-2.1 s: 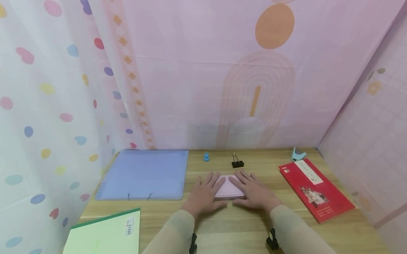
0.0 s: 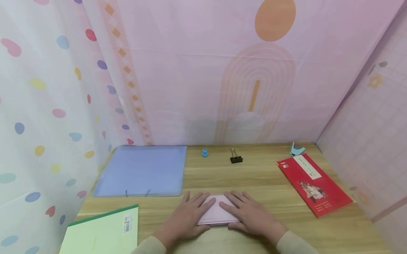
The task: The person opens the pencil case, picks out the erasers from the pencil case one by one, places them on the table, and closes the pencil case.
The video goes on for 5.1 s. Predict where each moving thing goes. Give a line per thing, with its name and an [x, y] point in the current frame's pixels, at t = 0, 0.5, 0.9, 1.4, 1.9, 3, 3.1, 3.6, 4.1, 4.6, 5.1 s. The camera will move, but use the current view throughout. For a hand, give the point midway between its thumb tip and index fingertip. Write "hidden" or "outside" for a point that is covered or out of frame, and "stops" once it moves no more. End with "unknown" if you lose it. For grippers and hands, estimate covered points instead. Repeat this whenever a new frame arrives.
pink pencil case: [217, 210] [218, 210] [220, 209] [222, 208] [223, 207] [222, 198] stops
left hand: [204, 211] [205, 211] [203, 215] [200, 222] [199, 203] unknown
right hand: [214, 212] [214, 211] [223, 210] [232, 208] [228, 195] [223, 184] [223, 184] [232, 195] [229, 201] [229, 201] [230, 198]

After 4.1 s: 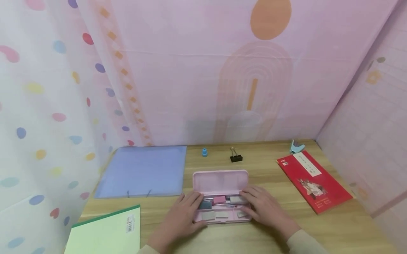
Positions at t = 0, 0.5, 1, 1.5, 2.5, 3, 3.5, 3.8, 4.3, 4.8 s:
long white eraser: [237, 199] [237, 199] [238, 199] [260, 179] [257, 174] stops
pink eraser: [219, 200] [219, 200] [219, 200] [219, 200] [219, 200] [219, 200] [212, 199] [210, 199] [220, 195] [251, 183]
left hand: [197, 207] [198, 207] [197, 207] [192, 208] [189, 209] [185, 218] stops
right hand: [230, 200] [229, 199] [230, 197] [250, 179] [247, 173] [228, 192] [205, 198] [203, 200] [212, 195] [240, 183]

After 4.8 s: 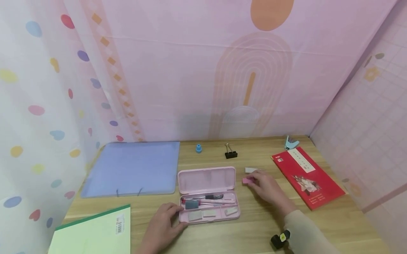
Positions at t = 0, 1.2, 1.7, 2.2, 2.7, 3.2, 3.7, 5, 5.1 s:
small white eraser: [231, 210] [231, 210] [228, 212] [228, 212] [234, 200] [260, 183] stops
right hand: [235, 181] [228, 200] [217, 210] [217, 211] [224, 200] [247, 182] [247, 180] [186, 202] [185, 201]

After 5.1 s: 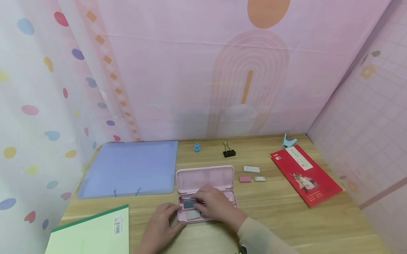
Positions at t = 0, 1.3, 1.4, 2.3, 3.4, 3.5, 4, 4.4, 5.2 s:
dark teal eraser: [189, 203] [251, 189] [250, 189] [247, 188] stops
thin white eraser: [207, 212] [207, 212] [207, 212] [207, 212] [206, 212] [206, 212] [205, 212] [204, 213] [260, 191]
right hand: [183, 201] [242, 187] [242, 187] [237, 188] [199, 211] [198, 211] [198, 213] [199, 215] [249, 191]

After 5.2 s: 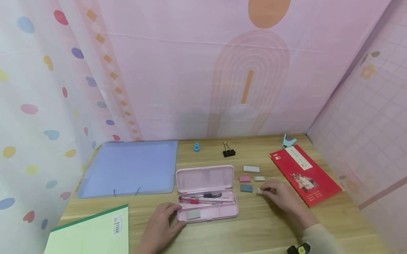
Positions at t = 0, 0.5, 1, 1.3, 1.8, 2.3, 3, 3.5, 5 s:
light gray eraser: [193, 214] [193, 214] [193, 214] [193, 214] [193, 214] [192, 214] [191, 217] [191, 217] [258, 201]
right hand: [249, 191] [249, 187] [248, 187] [247, 187] [200, 210] [185, 215] [184, 213] [185, 211] [245, 198]

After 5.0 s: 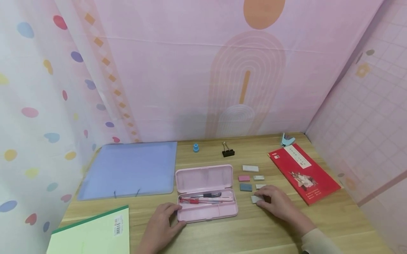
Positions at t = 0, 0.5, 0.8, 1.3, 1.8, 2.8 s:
pink pencil case: [205, 194] [205, 194] [206, 194] [207, 195] [208, 203] [206, 204]
left hand: [176, 213] [172, 181] [175, 176] [176, 181] [178, 202] unknown
right hand: [245, 197] [229, 172] [218, 168] [218, 175] [221, 195] [204, 198]

